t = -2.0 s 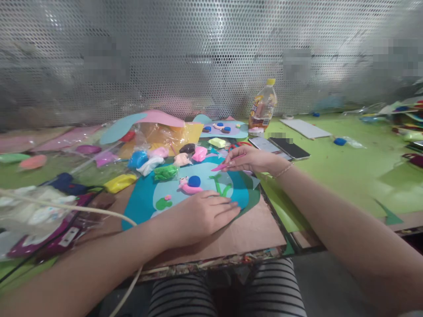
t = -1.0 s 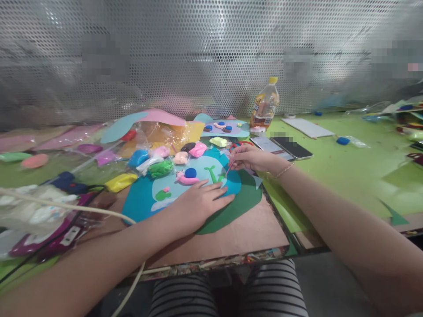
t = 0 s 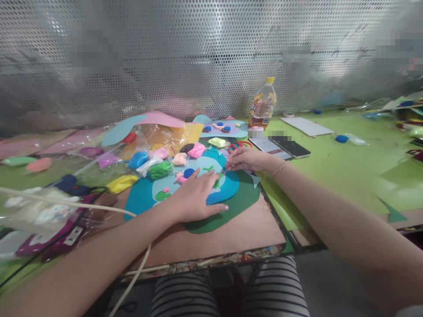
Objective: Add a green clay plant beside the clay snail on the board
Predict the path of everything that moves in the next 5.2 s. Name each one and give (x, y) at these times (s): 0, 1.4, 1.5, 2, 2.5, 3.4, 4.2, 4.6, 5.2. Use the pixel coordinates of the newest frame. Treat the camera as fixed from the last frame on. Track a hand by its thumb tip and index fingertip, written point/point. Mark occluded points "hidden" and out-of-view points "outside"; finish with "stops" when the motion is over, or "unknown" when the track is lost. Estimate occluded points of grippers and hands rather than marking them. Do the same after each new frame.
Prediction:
left hand: (227, 209)/(222, 180) (229, 204)/(226, 178) (228, 204)/(225, 179) (227, 194)/(219, 172) (228, 199)/(222, 174) (222, 207)/(223, 183) (221, 214)/(224, 187) (222, 217)/(226, 189) (221, 218)/(228, 191)
right hand: (226, 163)/(228, 164) (226, 157)/(230, 159) (225, 157)/(229, 159) (226, 157)/(229, 159) (224, 159)/(227, 161) (225, 154)/(222, 155) (218, 173)/(215, 163) (218, 170)/(215, 165) (224, 143)/(223, 161)

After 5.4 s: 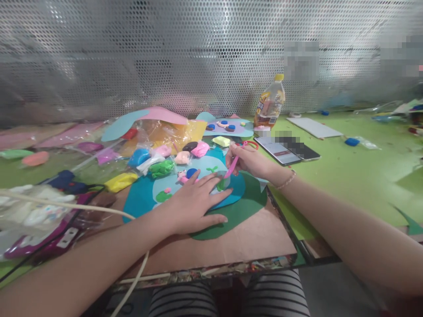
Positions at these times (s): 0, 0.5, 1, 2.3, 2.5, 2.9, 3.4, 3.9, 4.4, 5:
pink clay sculpting tool: (233, 166) (233, 168) (231, 174) (235, 177) (237, 177) (237, 175) stops
left hand: (227, 220)/(232, 192) (225, 217)/(224, 194) (222, 214)/(222, 197) stops
right hand: (230, 143)/(230, 166) (227, 145)/(229, 168) (218, 170)/(232, 178) (226, 180)/(229, 184) (231, 181)/(229, 184) (235, 183)/(231, 184) (236, 179)/(229, 180) stops

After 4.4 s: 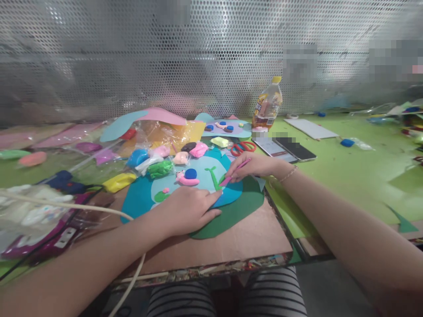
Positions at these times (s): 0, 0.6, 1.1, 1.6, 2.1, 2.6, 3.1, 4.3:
right hand: (233, 177)/(226, 178) (235, 180)/(227, 181) (233, 180)/(226, 181) (231, 167)/(227, 167) (232, 174)/(230, 172) (232, 175)/(229, 178) (233, 177)/(225, 177) (234, 178)/(223, 180)

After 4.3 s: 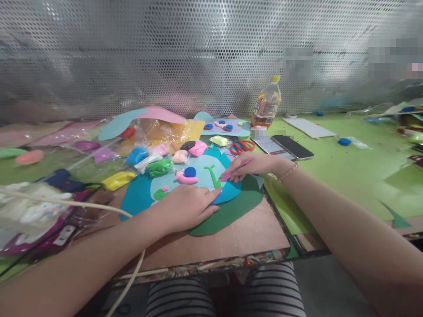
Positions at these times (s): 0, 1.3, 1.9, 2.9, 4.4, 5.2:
pink clay sculpting tool: (234, 171) (233, 170) (234, 171) (232, 164) (228, 176) (227, 176)
right hand: (233, 176)/(222, 178) (232, 176)/(222, 177) (232, 177)/(221, 179) (233, 165)/(224, 167) (224, 176)/(231, 185) (222, 178)/(229, 186)

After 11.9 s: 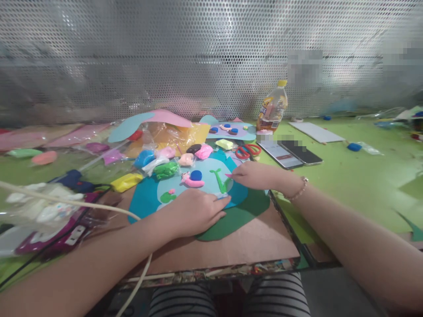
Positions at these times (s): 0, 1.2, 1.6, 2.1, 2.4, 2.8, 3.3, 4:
pink clay sculpting tool: (233, 175) (227, 167) (227, 175) (231, 182) (230, 183) (226, 177) (219, 168) (228, 173)
right hand: (232, 177)/(241, 187) (227, 166)/(216, 167) (223, 173)/(226, 179) (220, 170)/(240, 179) (218, 172)/(237, 180) (211, 179)/(227, 187) (215, 165)/(219, 164) (223, 163)/(229, 172)

